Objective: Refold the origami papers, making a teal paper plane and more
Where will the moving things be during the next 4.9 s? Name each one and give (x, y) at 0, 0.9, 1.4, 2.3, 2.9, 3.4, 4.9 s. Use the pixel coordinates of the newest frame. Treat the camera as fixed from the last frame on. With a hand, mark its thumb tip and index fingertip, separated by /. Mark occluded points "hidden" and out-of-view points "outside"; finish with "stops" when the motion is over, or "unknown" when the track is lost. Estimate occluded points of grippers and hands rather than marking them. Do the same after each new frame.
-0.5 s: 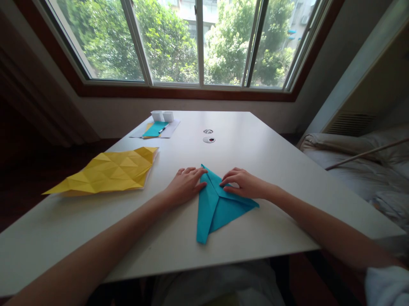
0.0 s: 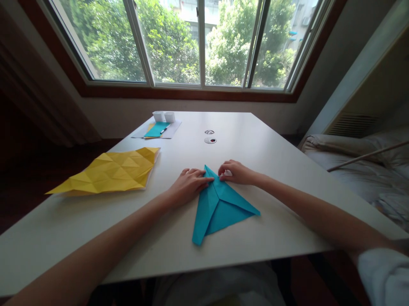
teal paper plane: (220, 202) (220, 202) (220, 202) (226, 196) (224, 177) (224, 179) (234, 175)
left hand: (208, 184)/(214, 179) (207, 183)/(209, 171) (207, 183)/(214, 177) (209, 183)/(210, 176) (213, 191)/(213, 182) (213, 194)/(213, 191) (201, 178)/(206, 178)
right hand: (220, 179)/(218, 176) (208, 168)/(211, 164) (223, 191)/(225, 177) (240, 197)/(229, 176) (230, 192)/(225, 177) (226, 196)/(220, 186) (255, 155)/(243, 163)

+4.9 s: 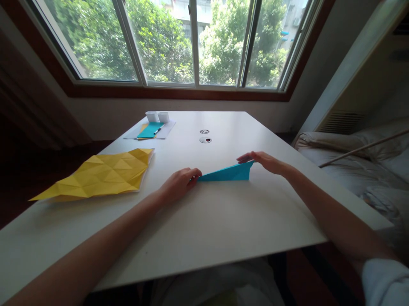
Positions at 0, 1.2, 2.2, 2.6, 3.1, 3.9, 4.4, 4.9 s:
teal paper plane: (229, 173) (226, 171) (222, 173) (223, 173) (219, 173) (218, 174) (215, 174) (215, 180)
left hand: (196, 178)/(201, 178) (219, 198)/(213, 179) unknown
right hand: (249, 154)/(238, 162) (216, 192)/(213, 175) (223, 179)/(226, 163) (232, 173)/(237, 159) unknown

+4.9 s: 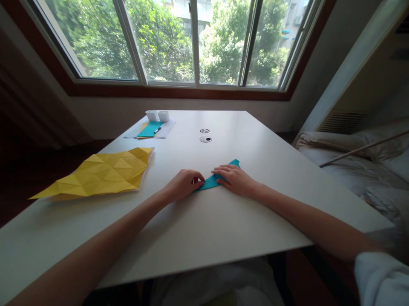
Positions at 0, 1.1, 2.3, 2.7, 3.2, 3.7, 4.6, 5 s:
left hand: (201, 182)/(205, 184) (189, 191)/(194, 195) (179, 202)/(181, 206) (196, 186)/(202, 187) (201, 190)/(206, 193) (203, 195)/(202, 199) (214, 204)/(219, 200) (214, 205)/(218, 203)
right hand: (218, 180)/(212, 173) (220, 179)/(217, 180) (219, 178)/(219, 180) (220, 178)/(220, 180) (225, 183)/(220, 182) (225, 182)/(222, 185) (222, 199)/(213, 185) (223, 188)/(216, 171)

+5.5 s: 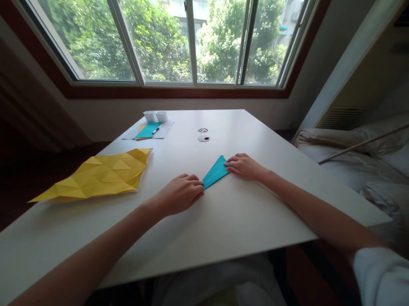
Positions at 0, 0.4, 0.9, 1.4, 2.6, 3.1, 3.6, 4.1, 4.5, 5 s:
teal paper plane: (215, 173) (217, 180) (220, 187) (219, 179) (217, 175) (210, 180) (209, 180) (209, 179) (210, 180) (213, 177)
left hand: (204, 193)/(204, 195) (192, 181)/(187, 184) (192, 187)/(192, 183) (193, 185)/(190, 187) (188, 183)/(192, 187) (204, 196)/(203, 182) (202, 197)/(195, 186) (188, 184)/(187, 180) (197, 185)/(200, 188) (194, 182)/(194, 186)
right hand: (226, 170)/(225, 167) (226, 181)/(226, 176) (229, 191)/(229, 180) (230, 178)/(234, 172) (238, 175)/(230, 175) (223, 182)/(213, 181) (217, 187)/(208, 183) (217, 186)/(210, 182) (218, 184)/(212, 182) (223, 178)/(219, 179)

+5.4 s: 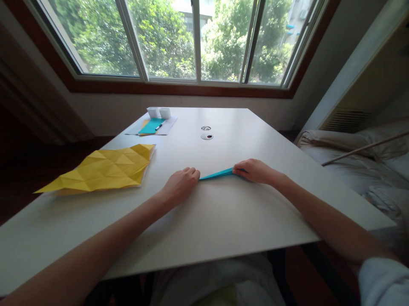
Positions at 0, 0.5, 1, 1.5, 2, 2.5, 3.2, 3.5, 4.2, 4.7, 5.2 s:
left hand: (194, 178)/(195, 183) (192, 180)/(194, 183) (198, 178)/(200, 182) (204, 177)/(208, 177) (204, 179)/(213, 180) (203, 182)/(210, 179) (186, 192)/(191, 194) (201, 182)/(199, 180) (212, 194)/(216, 177) (197, 177)/(200, 179) (201, 182)/(204, 184)
right hand: (234, 172)/(235, 175) (234, 172)/(236, 176) (233, 171)/(235, 174) (230, 167)/(230, 169) (229, 169)/(224, 169) (220, 189)/(219, 169) (228, 184)/(227, 165) unknown

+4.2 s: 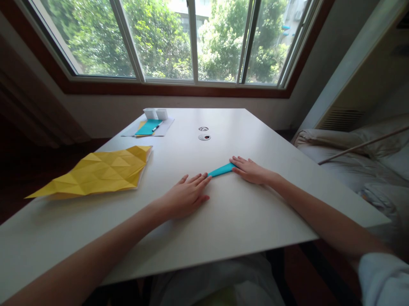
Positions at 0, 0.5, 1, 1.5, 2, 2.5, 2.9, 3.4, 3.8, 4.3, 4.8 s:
teal paper plane: (223, 170) (217, 172) (219, 179) (213, 184) (212, 185) (220, 183) (219, 160) (214, 163) (212, 159) (215, 158) (218, 157)
left hand: (208, 195)/(212, 178) (192, 179)/(196, 181) (197, 184)/(200, 185) (206, 185)/(207, 187) (186, 190)/(188, 195) (172, 193)/(173, 197) (181, 167)/(179, 172) (187, 161)/(194, 167) (186, 164)/(188, 165) (193, 164)/(195, 168) (184, 162)/(181, 157)
right hand: (232, 169)/(229, 160) (232, 173)/(229, 168) (231, 177)/(229, 173) (220, 181)/(221, 182) (218, 182)/(220, 181) (239, 180)/(241, 179) (238, 161)/(237, 160) (230, 168)/(228, 165) (231, 165)/(230, 160) (228, 163)/(226, 160) (233, 165)/(232, 161)

